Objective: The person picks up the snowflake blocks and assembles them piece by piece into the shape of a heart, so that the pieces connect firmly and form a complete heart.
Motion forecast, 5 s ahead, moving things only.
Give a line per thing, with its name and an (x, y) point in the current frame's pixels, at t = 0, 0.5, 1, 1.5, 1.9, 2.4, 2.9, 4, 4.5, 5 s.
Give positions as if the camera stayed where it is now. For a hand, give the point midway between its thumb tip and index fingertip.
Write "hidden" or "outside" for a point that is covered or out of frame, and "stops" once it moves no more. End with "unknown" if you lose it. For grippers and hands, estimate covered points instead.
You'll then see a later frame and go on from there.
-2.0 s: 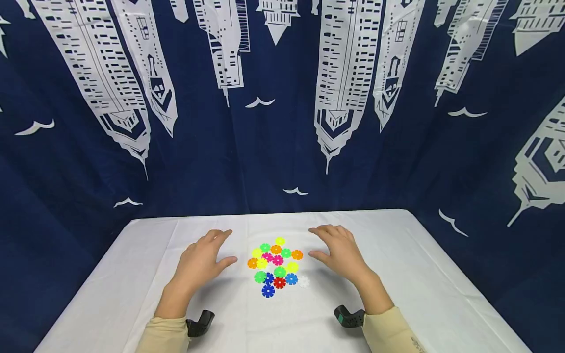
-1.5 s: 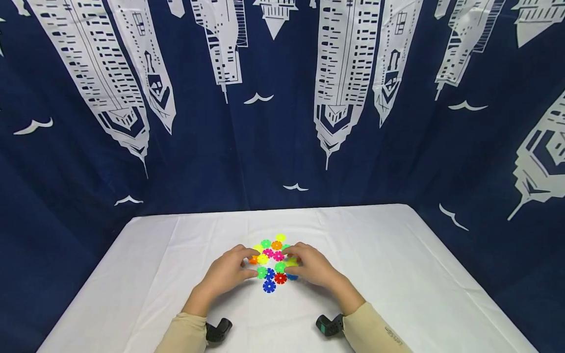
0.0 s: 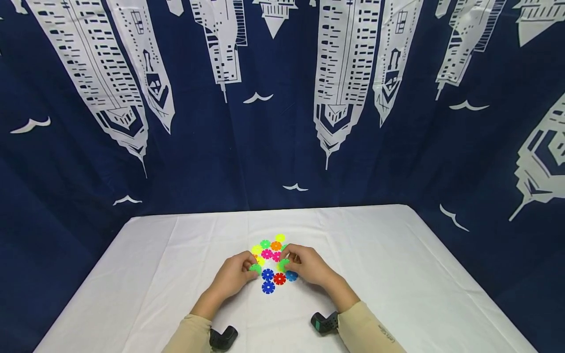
green snowflake block: (256, 269) (263, 244) (272, 218) (278, 223) (277, 226) (277, 225) (277, 225) stops
green snowflake block: (283, 264) (290, 236) (289, 212) (292, 217) (287, 222) (288, 223) (290, 222) (283, 218) (284, 221) (285, 226)
left hand: (263, 271) (268, 244) (280, 217) (287, 220) (285, 224) (285, 223) (285, 222) stops
right hand: (289, 263) (294, 236) (295, 213) (297, 218) (293, 225) (293, 225) (295, 224) (300, 234) (301, 248) (303, 247)

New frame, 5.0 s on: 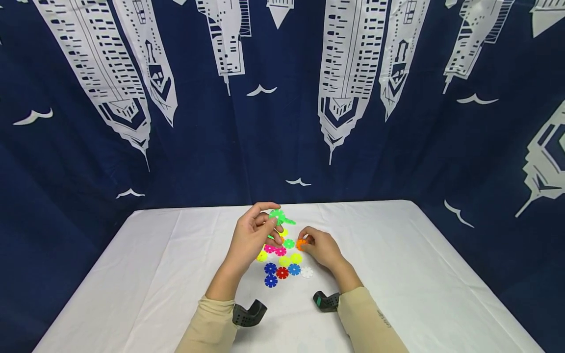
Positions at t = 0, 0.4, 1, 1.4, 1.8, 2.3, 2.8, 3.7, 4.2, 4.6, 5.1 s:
green snowflake block: (277, 217) (279, 218) (282, 223) (283, 224) (284, 226) (284, 226) (287, 230) (277, 220) (270, 221) (264, 223) (264, 224)
green snowflake block: (289, 221) (291, 224) (291, 231) (291, 233) (292, 236) (292, 236) (299, 236) (289, 219) (283, 222) (277, 220) (275, 219)
orange snowflake block: (301, 243) (305, 226) (302, 213) (297, 215) (294, 217) (293, 217) (291, 217) (274, 210) (271, 209) (264, 217) (263, 221)
left hand: (286, 214) (286, 215) (290, 218) (290, 220) (290, 221) (292, 221) (296, 230) (289, 219) stops
right hand: (306, 242) (311, 225) (308, 210) (304, 213) (300, 218) (297, 220) (297, 216) (300, 218) (296, 220) (298, 227) (302, 251)

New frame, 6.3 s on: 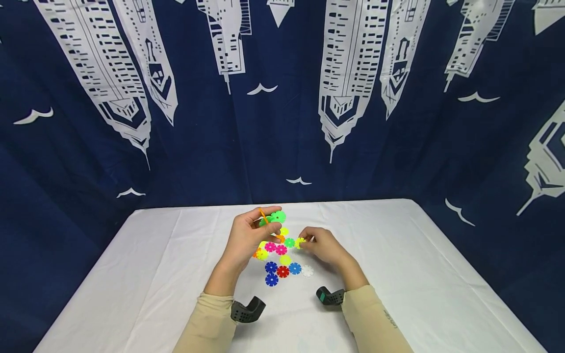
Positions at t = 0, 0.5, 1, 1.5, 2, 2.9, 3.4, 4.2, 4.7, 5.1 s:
green snowflake block: (266, 222) (268, 222) (269, 221) (269, 223) (270, 222) (278, 237) (271, 233) stops
orange snowflake block: (264, 217) (265, 217) (266, 216) (266, 217) (266, 217) (263, 230) (255, 225) stops
yellow snowflake block: (300, 242) (304, 217) (301, 210) (292, 212) (291, 212) (283, 215) (276, 210) stops
red snowflake block: (282, 272) (282, 272) (282, 272) (282, 272) (282, 272) (282, 272) (282, 272) (282, 272) (284, 269) (289, 256)
right hand: (305, 244) (308, 218) (304, 209) (296, 213) (295, 211) (298, 211) (299, 227) (288, 271) (290, 269) (294, 258)

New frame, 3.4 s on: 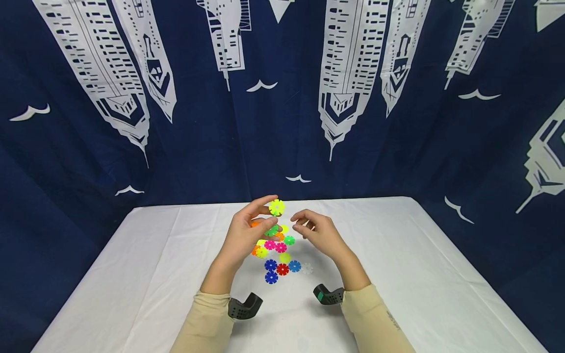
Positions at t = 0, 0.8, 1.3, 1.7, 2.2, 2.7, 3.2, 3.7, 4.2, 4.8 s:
red snowflake block: (282, 269) (282, 269) (284, 267) (289, 254) (297, 221) (296, 210) (294, 210) (295, 212) (292, 212) (286, 217)
right hand: (299, 224) (287, 268) (289, 267) (294, 256) (301, 223) (300, 213) (298, 213) (298, 214) (298, 213) (294, 217)

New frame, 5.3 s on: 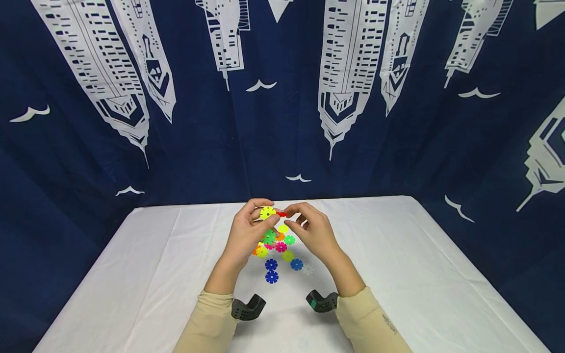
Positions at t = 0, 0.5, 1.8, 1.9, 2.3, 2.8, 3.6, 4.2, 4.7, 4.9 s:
dark blue snowflake block: (271, 265) (271, 265) (272, 264) (273, 263) (276, 258) (284, 232) (293, 210) stops
right hand: (292, 218) (284, 244) (277, 264) (277, 264) (280, 259) (289, 231) (299, 208) stops

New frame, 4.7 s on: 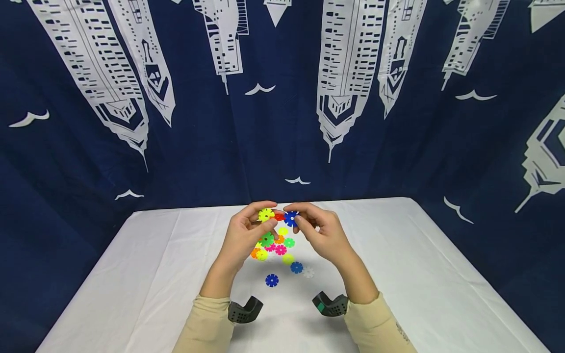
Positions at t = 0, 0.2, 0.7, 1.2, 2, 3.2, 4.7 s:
yellow snowflake block: (267, 216) (266, 215) (264, 213) (265, 214) (259, 221) stops
red snowflake block: (279, 216) (279, 216) (277, 213) (278, 214) (270, 216) (266, 219) (265, 222)
dark blue snowflake block: (291, 218) (291, 216) (288, 215) (287, 215) (279, 211) stops
yellow snowflake block: (289, 259) (289, 259) (289, 259) (289, 259) (289, 259) (288, 257) (294, 213)
right hand: (297, 216) (297, 214) (294, 213) (293, 212) (297, 216) (293, 259) (301, 211)

